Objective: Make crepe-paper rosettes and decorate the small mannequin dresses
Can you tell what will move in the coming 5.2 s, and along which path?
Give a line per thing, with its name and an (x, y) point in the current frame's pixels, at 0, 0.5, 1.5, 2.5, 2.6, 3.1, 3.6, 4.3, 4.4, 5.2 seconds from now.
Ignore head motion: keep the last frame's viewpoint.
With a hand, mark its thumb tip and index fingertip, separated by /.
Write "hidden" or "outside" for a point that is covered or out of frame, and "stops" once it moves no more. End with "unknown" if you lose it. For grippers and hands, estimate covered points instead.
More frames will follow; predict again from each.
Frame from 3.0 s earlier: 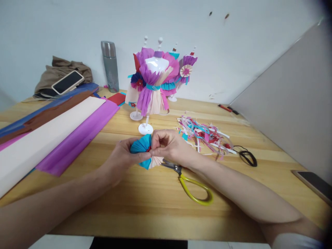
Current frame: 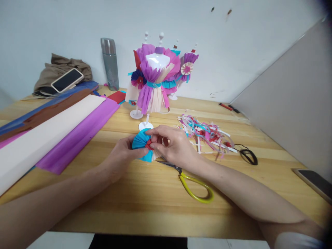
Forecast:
small red paper flower: (149, 145) (149, 147) (149, 147) (148, 148) (148, 148) (148, 150) stops
left hand: (153, 149)/(152, 143) (151, 148)/(151, 143) (150, 148)/(151, 144) (153, 151)/(149, 148) stops
right hand: (152, 143)/(144, 136) (152, 142)/(145, 134) (154, 146)/(144, 138) (155, 147)/(143, 136) (155, 147)/(143, 136) (153, 149)/(142, 136) (151, 149)/(141, 138) (152, 150)/(142, 133) (151, 151)/(142, 134) (150, 153)/(141, 138)

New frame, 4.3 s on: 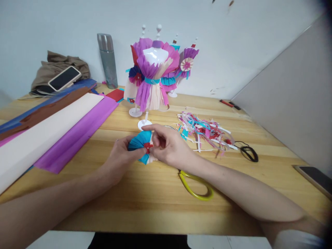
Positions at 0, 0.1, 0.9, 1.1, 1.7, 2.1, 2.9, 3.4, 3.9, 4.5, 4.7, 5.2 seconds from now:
blue and cream paper rosette: (144, 147) (144, 147) (145, 149) (145, 149) (146, 149) (145, 150) (146, 147) (145, 146) (145, 146) (145, 141) (144, 143) (153, 124)
small red paper flower: (148, 147) (148, 148) (148, 149) (148, 151) (149, 151) (148, 151) (147, 147) (146, 148) (145, 148) (146, 141) (144, 144) (155, 126)
left hand: (152, 149)/(148, 146) (153, 149)/(148, 146) (150, 151)/(148, 148) (149, 152)/(148, 150) (152, 150)/(149, 151) (151, 149)/(149, 148) (149, 146)/(148, 145) (150, 146)/(148, 146) (144, 142)/(147, 144) (152, 146)/(149, 141) (151, 146)/(148, 142) (134, 125)/(138, 129)
right hand: (151, 149)/(140, 132) (150, 150)/(140, 132) (149, 152)/(139, 136) (150, 151)/(139, 136) (151, 150)/(142, 141) (150, 150)/(140, 139) (152, 135)/(149, 119) (146, 146)/(142, 129) (146, 148)/(140, 132) (146, 141)/(146, 131) (144, 143)/(144, 134) (157, 124)/(159, 114)

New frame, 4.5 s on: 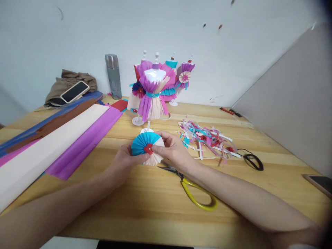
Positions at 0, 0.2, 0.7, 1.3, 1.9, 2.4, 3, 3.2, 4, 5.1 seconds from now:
blue and cream paper rosette: (148, 149) (147, 151) (155, 134) (155, 100) (153, 99) (154, 100) (155, 99) (154, 98) (154, 99) (156, 99)
small red paper flower: (149, 149) (147, 152) (156, 135) (157, 102) (153, 101) (156, 101) stops
left hand: (154, 154)/(152, 149) (153, 154)/(150, 150) (138, 135)/(142, 138) (131, 71)/(137, 88) (134, 72)/(143, 90) (138, 74)/(143, 92) (158, 88)/(152, 88) (160, 100)/(150, 92) (159, 99)/(151, 96) (160, 98)/(151, 97)
right hand: (149, 150)/(149, 140) (147, 151)/(147, 143) (159, 134)/(160, 124) (159, 100)/(163, 95) (157, 99)/(160, 97) (160, 98)/(162, 96) (159, 98)/(164, 96) (159, 97)/(166, 95) (159, 97)/(168, 92) (161, 98)/(165, 92)

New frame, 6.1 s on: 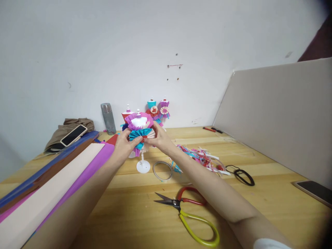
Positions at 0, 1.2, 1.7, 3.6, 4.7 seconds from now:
left hand: (143, 136)/(140, 136) (143, 139)/(141, 137) (145, 139)/(142, 136) (149, 147)/(146, 140) (138, 146)/(140, 137)
right hand: (142, 139)/(146, 127) (144, 140)/(144, 125) (146, 138)/(145, 126) (148, 137)/(147, 130) (138, 151)/(138, 138)

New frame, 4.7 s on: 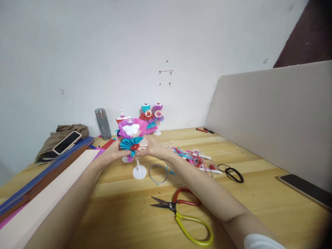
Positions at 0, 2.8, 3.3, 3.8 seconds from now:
blue and cream paper rosette: (134, 146) (133, 116) (129, 115) (129, 114)
small red paper flower: (135, 147) (133, 117) (129, 116) hidden
mannequin in purple and cream dress: (133, 141) (134, 116) stops
left hand: (133, 152)/(134, 142) (109, 161)/(116, 158) (111, 161)/(118, 159) (114, 163)/(114, 165)
right hand: (133, 157)/(133, 144) (132, 116)/(133, 115) stops

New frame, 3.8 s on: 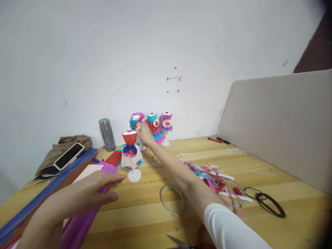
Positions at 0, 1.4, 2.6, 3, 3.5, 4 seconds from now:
mannequin in red and cream dress: (131, 150) (131, 150) (131, 150) (131, 150) (133, 173) (143, 186)
left hand: (120, 193)/(120, 194) (115, 190)/(125, 175) unknown
right hand: (138, 129)/(139, 123) (132, 115)/(133, 112) (137, 113)/(134, 108) (139, 146)/(137, 138) (138, 170)/(132, 157) (149, 182)/(142, 157)

